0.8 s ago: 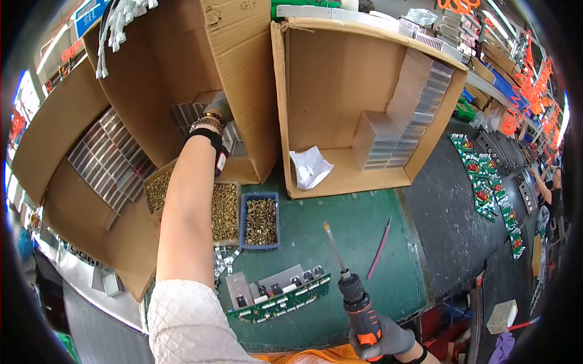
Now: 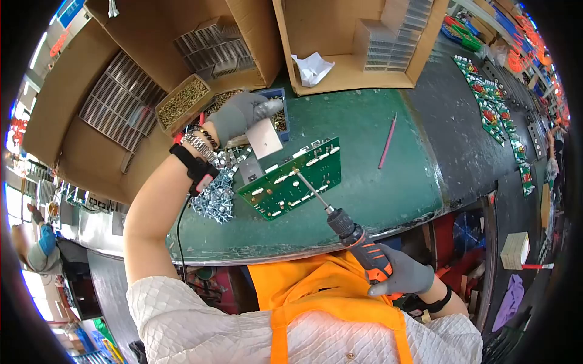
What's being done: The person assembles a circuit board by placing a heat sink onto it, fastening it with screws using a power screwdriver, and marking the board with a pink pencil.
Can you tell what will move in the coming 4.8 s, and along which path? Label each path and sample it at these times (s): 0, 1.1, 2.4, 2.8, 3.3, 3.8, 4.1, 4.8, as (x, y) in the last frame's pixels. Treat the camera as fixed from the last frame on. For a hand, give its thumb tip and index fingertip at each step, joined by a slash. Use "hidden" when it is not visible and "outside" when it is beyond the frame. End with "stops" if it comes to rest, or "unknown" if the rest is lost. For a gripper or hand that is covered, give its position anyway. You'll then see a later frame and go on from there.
orange and black power screwdriver: (357, 242) (352, 250) (359, 255) (356, 254) (372, 257) (364, 253) (361, 255) (356, 258)
aluminium heat sink: (264, 138) hidden hidden hidden (276, 156) stops
left hand: (281, 106)/(263, 117) (304, 160)/(294, 165) (303, 157)/(294, 163) (304, 158)/(296, 164) (266, 116)/(264, 106) (235, 118)/(232, 116) (220, 103)/(217, 103) (262, 153)/(271, 162)
right hand: (368, 294)/(363, 252) (360, 293)/(358, 261) (362, 307)/(365, 293) (359, 306)/(359, 296) (381, 306)/(376, 288) (375, 314)/(368, 278) (370, 316)/(366, 272) (362, 318)/(356, 265)

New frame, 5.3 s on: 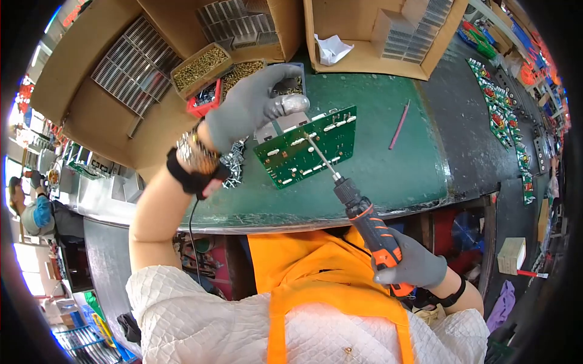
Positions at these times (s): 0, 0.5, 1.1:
orange and black power screwdriver: (370, 226) (357, 227) (340, 236)
small brass screw: (305, 135) (294, 150) (289, 150)
left hand: (308, 113)/(303, 82) (303, 133)/(297, 140) (306, 130)/(297, 142)
right hand: (373, 281)/(368, 242) (363, 275)/(358, 245) (340, 286)/(337, 263)

